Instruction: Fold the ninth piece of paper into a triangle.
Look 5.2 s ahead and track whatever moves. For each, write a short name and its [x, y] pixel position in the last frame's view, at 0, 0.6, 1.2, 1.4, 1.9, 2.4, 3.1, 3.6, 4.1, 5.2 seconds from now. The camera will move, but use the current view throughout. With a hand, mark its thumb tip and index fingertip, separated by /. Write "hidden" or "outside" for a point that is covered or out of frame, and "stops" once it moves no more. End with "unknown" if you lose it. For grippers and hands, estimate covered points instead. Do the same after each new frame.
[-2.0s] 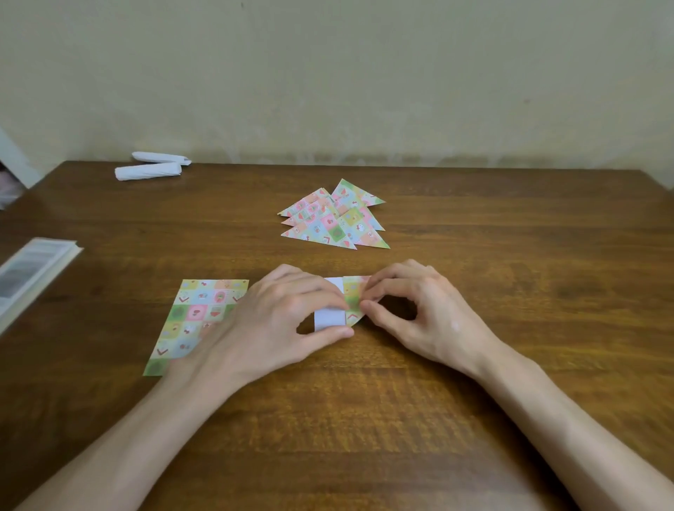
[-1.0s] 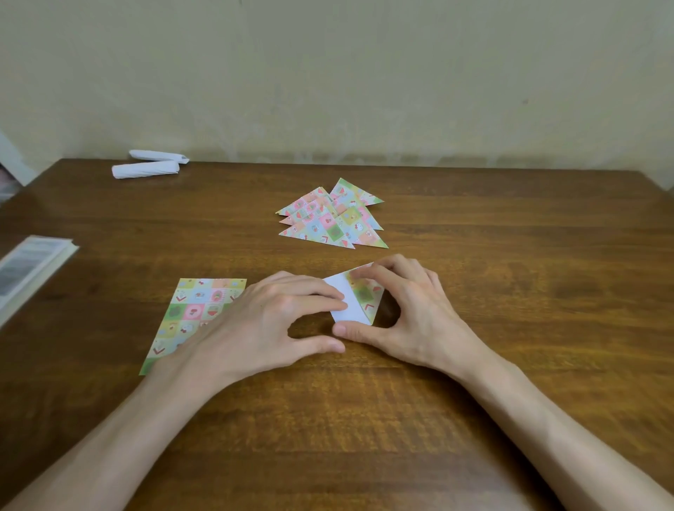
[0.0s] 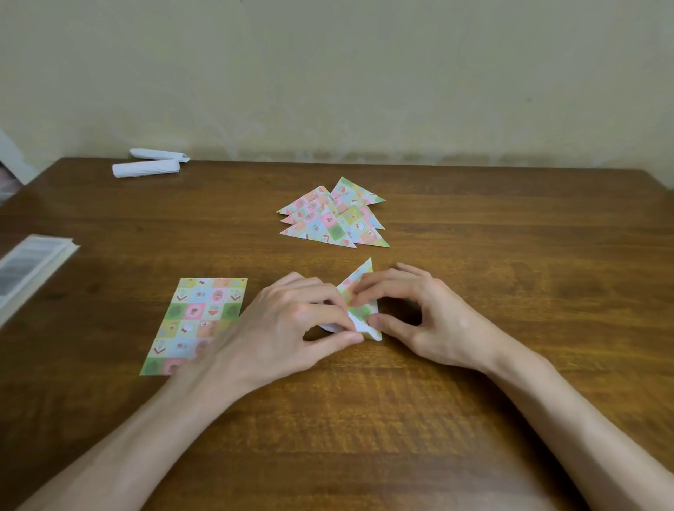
left hand: [360, 332]/[353, 329] [359, 328]/[353, 322] [351, 333]/[343, 324] [354, 326]/[342, 325] [350, 322]/[338, 322] [351, 326]/[341, 324] [351, 325]/[342, 322] [351, 325]/[348, 320] [349, 328]/[350, 321] [348, 333]/[349, 321]
right hand: [372, 322]/[355, 306] [368, 330]/[352, 302] [366, 333]/[364, 314] [366, 335]/[363, 326] [366, 338]/[367, 332] [366, 341]/[368, 337] [368, 330]/[355, 302] [367, 330]/[350, 297] [360, 329]/[346, 295] [351, 332]/[341, 286]

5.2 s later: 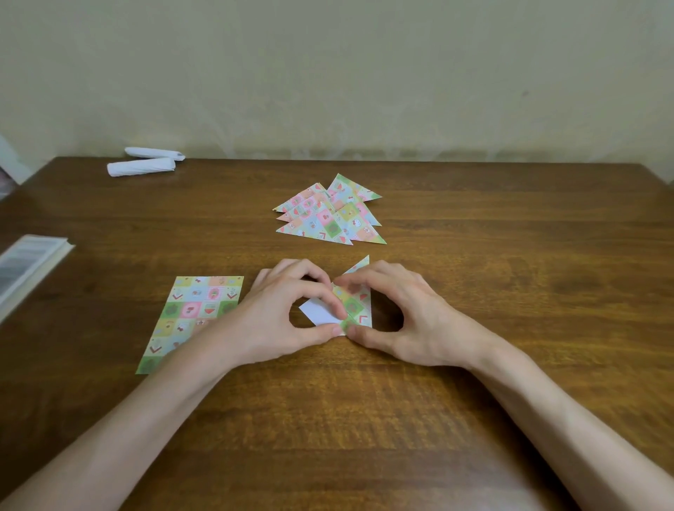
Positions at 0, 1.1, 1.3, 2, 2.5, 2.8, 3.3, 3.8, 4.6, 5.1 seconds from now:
left hand: [344, 330]/[345, 318] [333, 328]/[345, 317] [324, 327]/[345, 316] [341, 327]/[346, 317] [344, 329]/[344, 316] [344, 330]/[344, 316] [344, 321]/[346, 320] [352, 332]/[349, 330] [356, 346]/[356, 332] [353, 344]/[353, 337]
right hand: [347, 329]/[337, 283] [331, 327]/[329, 278] [327, 328]/[329, 278] [337, 329]/[331, 281] [362, 328]/[339, 273] [368, 331]/[339, 277] [380, 294]/[365, 275] [348, 308]/[355, 277] [345, 311]/[348, 273] [370, 273]/[367, 240]

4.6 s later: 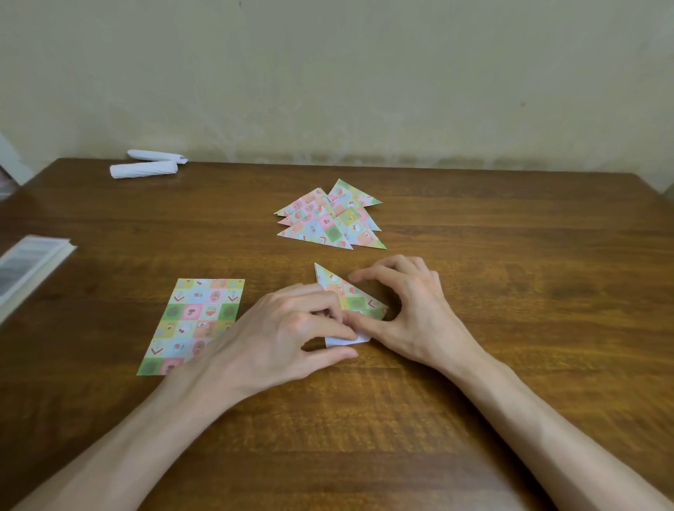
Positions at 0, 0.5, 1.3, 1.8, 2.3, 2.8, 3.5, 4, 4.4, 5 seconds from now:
colorful patterned origami paper: [348, 306] [352, 301] [351, 305] [350, 290] stops
left hand: [356, 350]/[356, 335] [353, 347]/[353, 341] [352, 353]/[362, 295] [353, 321]/[358, 293] [341, 305]/[343, 273] [341, 299]/[343, 275] [337, 301]/[342, 284] [340, 304]/[341, 286] [339, 304]/[342, 281] [341, 307]/[354, 286]
right hand: [345, 315]/[349, 277] [370, 277]/[368, 245] [392, 326]/[375, 303] [374, 322]/[376, 316] [375, 305]/[384, 312] [372, 306]/[389, 312] [364, 301]/[390, 311] [365, 300]/[388, 309] [365, 301]/[388, 311] [365, 300]/[386, 300]

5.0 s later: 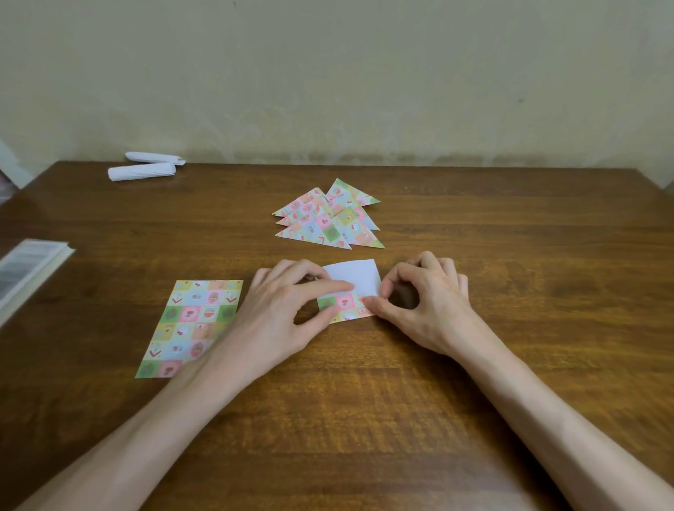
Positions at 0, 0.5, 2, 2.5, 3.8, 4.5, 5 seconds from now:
left hand: [340, 307]/[352, 286] [339, 306]/[359, 294] [339, 304]/[358, 293] [344, 305]/[359, 295] [335, 313]/[342, 274] [319, 314]/[338, 270] [323, 313]/[342, 293]
right hand: [364, 300]/[385, 300] [390, 299]/[381, 292] [375, 307]/[374, 306] [363, 314]/[373, 307] [337, 316]/[368, 306] [325, 322]/[368, 303] [333, 315]/[364, 299]

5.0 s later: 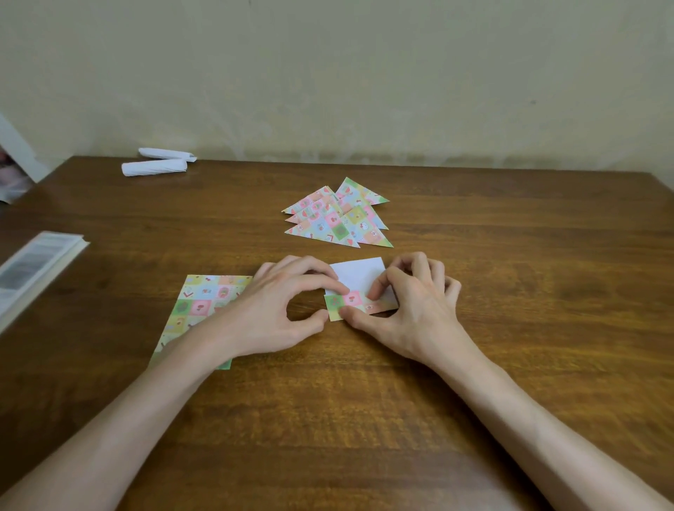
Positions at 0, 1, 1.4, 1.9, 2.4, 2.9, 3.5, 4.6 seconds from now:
left hand: [331, 310]/[350, 291] [346, 313]/[362, 296] [328, 303]/[364, 304] [353, 319]/[361, 298] [349, 318]/[340, 313] [346, 302]/[331, 308] [341, 294]/[323, 310] [333, 293]/[330, 283]
right hand: [341, 312]/[372, 297] [395, 303]/[385, 257] [431, 291]/[389, 255] [366, 314]/[360, 307] [371, 303]/[375, 314] [365, 294]/[369, 273] [363, 289]/[364, 277] [366, 286]/[357, 284]

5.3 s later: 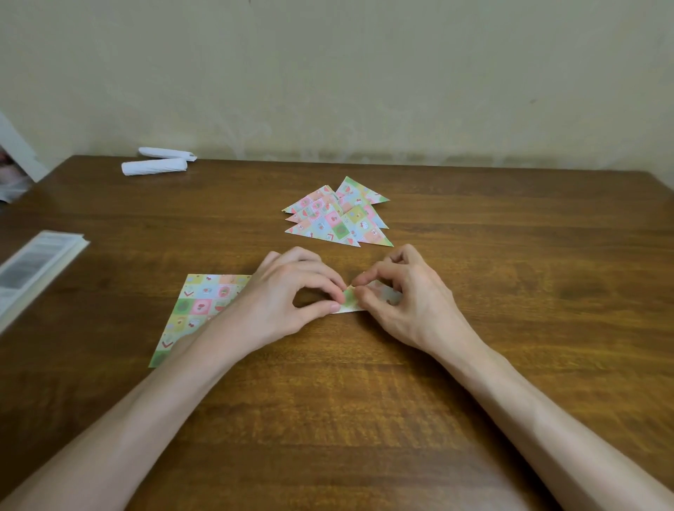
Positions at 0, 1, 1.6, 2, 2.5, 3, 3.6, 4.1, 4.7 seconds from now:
left hand: [340, 306]/[344, 302] [342, 306]/[345, 298] [349, 304]/[346, 297] [352, 305]/[361, 299] [351, 303]/[366, 301] [348, 306]/[371, 307] [350, 307]/[369, 304] [349, 297]/[352, 290] [342, 284]/[348, 285]
right hand: [358, 289]/[355, 285] [343, 309]/[356, 289] [349, 310]/[354, 286] [357, 307]/[358, 262] [369, 301]/[371, 255] [386, 307]/[380, 255] [419, 310]/[391, 253] [389, 302]/[379, 270] [371, 285]/[367, 284]

